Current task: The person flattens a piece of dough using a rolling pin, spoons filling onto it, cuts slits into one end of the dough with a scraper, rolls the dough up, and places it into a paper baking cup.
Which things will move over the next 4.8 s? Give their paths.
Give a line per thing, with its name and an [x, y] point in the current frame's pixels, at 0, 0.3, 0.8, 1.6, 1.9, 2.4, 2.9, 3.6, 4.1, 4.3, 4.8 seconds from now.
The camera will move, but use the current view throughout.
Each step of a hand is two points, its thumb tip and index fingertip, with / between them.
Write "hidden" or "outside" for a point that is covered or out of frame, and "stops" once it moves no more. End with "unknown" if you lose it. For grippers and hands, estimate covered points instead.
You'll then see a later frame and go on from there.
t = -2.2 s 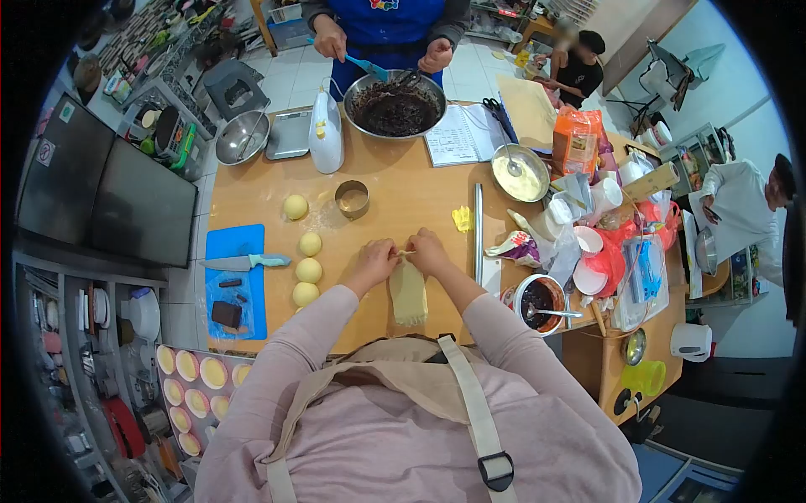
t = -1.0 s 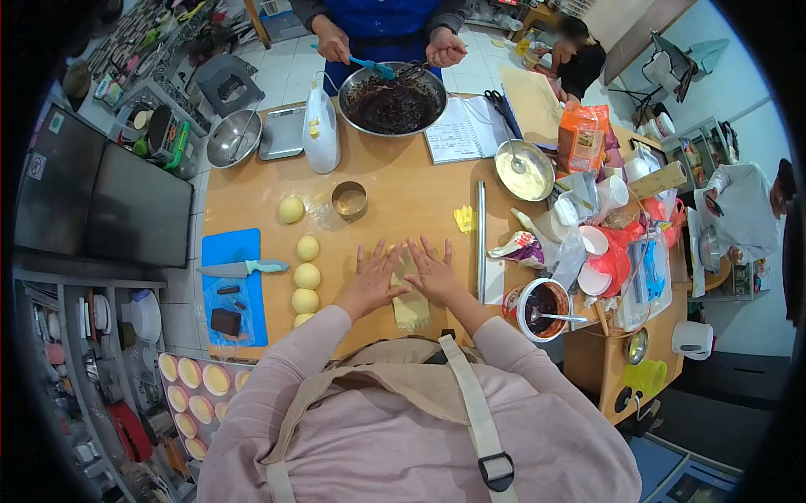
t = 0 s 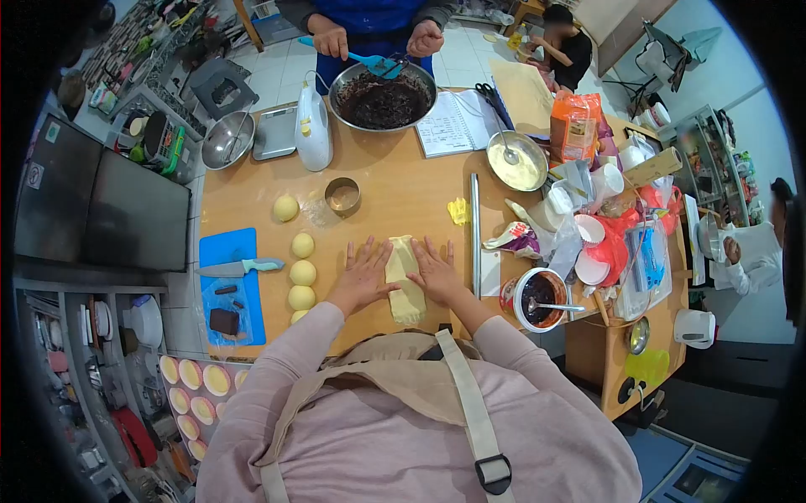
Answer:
metal spoon: [555, 307] [555, 307] [555, 307] [566, 302] [551, 305] [542, 318] [545, 314] [563, 304] [549, 314] [544, 321] [544, 321]
left hand: [401, 288]/[389, 243] [401, 288]/[386, 245] [379, 312]/[364, 276] [414, 344]/[394, 320] [422, 353]/[405, 332] [436, 350]/[425, 328] [437, 353]/[427, 332] [428, 360]/[417, 340] [393, 352]/[381, 331] [386, 349]/[375, 327] [374, 348]/[364, 325]
right hand: [407, 274]/[414, 240] [406, 282]/[417, 245] [585, 297]/[583, 294] [579, 313]/[575, 306] [564, 319]/[562, 313] [554, 335]/[551, 331] [570, 327]/[560, 324] [589, 317]/[578, 308] [568, 335]/[560, 322] [564, 343]/[557, 331] [563, 345]/[555, 335]

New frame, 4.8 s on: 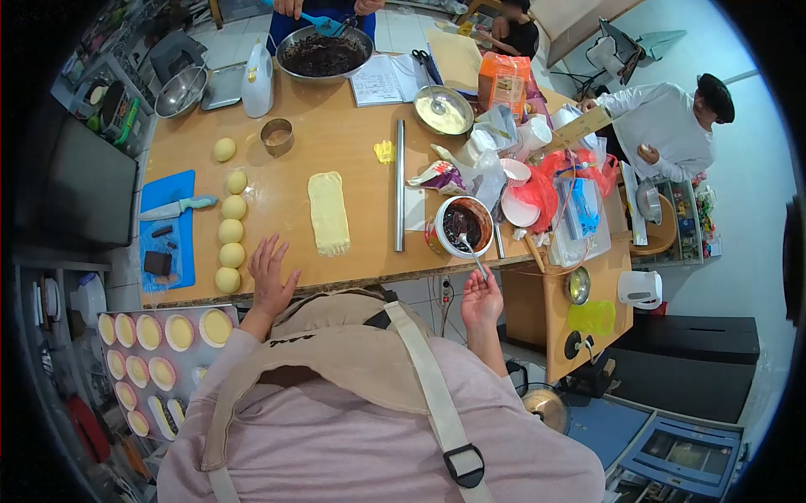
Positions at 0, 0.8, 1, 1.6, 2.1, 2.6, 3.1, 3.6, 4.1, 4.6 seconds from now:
metal spoon: [472, 254] [453, 238] [435, 220] [359, 171] [352, 181] [347, 180] stops
left hand: [296, 273]/[285, 244] [282, 279]/[268, 251] unknown
right hand: [494, 275]/[484, 265] [482, 261]/[472, 253] [470, 242]/[458, 233] [397, 174]/[383, 172] [385, 177]/[372, 180] [381, 178]/[370, 179] stops

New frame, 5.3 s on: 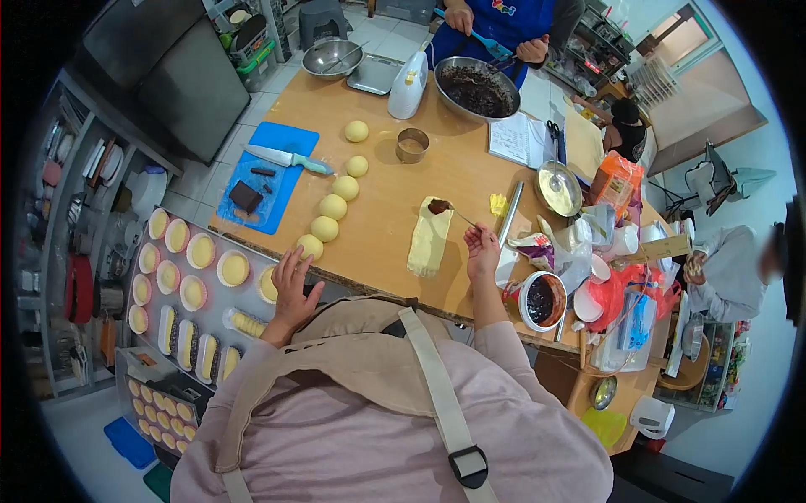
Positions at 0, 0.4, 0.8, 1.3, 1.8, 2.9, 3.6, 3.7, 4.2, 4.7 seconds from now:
metal spoon: [457, 214] [458, 213] [459, 212] [514, 208] [582, 301] [581, 309] [502, 223] [479, 219] [447, 214] [447, 212]
right hand: [486, 228]/[479, 224] [488, 229]/[480, 224] [489, 225]/[480, 221] [550, 235]/[534, 224] [609, 310]/[596, 308] [612, 317]/[599, 314] [528, 237]/[518, 232] [493, 233]/[491, 227] [460, 234]/[458, 227] [457, 233]/[456, 226]

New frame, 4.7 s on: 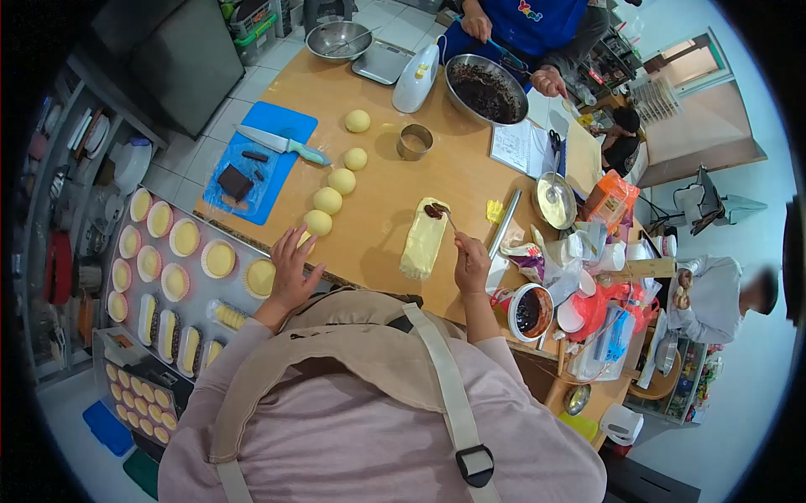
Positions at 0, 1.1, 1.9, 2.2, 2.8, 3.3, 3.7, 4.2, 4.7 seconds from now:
metal spoon: [448, 219] [449, 223] [454, 224] [455, 223] [454, 228] [521, 236] [545, 312] [538, 322] [541, 332]
right hand: [456, 241]/[456, 234] [459, 242]/[460, 234] [461, 240]/[460, 233] [462, 242]/[461, 235] [462, 243]/[461, 237] [549, 256]/[538, 251] [555, 306]/[553, 310] [551, 325]/[563, 329] [591, 349]/[599, 353]

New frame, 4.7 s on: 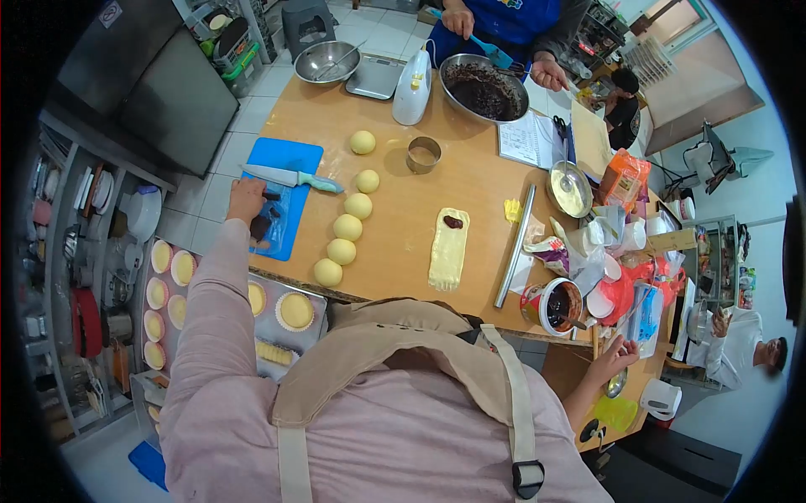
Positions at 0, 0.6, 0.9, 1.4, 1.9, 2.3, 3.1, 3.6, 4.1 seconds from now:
chocolate stick: [270, 196] [278, 182] [403, 217] [459, 226] [453, 221] [456, 223] [456, 223] [456, 223] hidden
left hand: [261, 201]/[262, 193] [273, 189]/[270, 182] [394, 226]/[393, 218] [442, 229]/[443, 219] [436, 221]/[440, 215] [437, 213]/[439, 202] [448, 208]/[447, 202] [449, 219]/[445, 211] [444, 222]/[450, 212]
right hand: [622, 336]/[630, 339] [626, 306]/[634, 305] [487, 253]/[490, 242] [473, 224]/[473, 225] [464, 223]/[465, 224] [475, 214]/[476, 212] [466, 211]/[466, 209] [463, 217]/[463, 215] [465, 230]/[469, 221]

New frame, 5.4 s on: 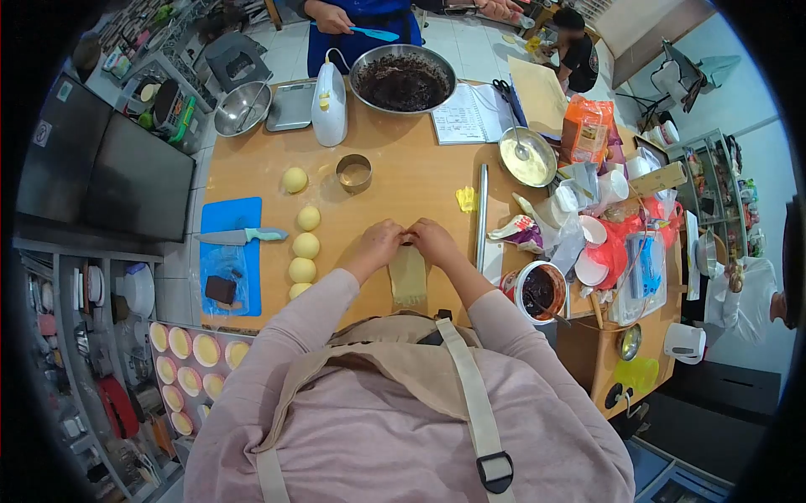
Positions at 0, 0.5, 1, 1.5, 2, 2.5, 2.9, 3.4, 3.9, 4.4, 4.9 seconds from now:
left hand: [399, 240]/[401, 234] [398, 267]/[403, 248] [390, 253]/[388, 243] [391, 258]/[385, 249] [401, 286]/[392, 255] [403, 268]/[392, 231] [403, 286]/[398, 249] [388, 259]/[387, 247] [392, 268]/[387, 254] [403, 290]/[390, 258] [403, 292]/[392, 260]
right hand: [411, 239]/[409, 232] [422, 259]/[416, 247] [425, 250]/[422, 237] [424, 250]/[427, 245] [421, 273]/[423, 251] [416, 252]/[417, 229] [419, 268]/[417, 242] [425, 255]/[426, 239] [427, 262]/[428, 248] [424, 276]/[424, 256] [425, 273]/[425, 258]

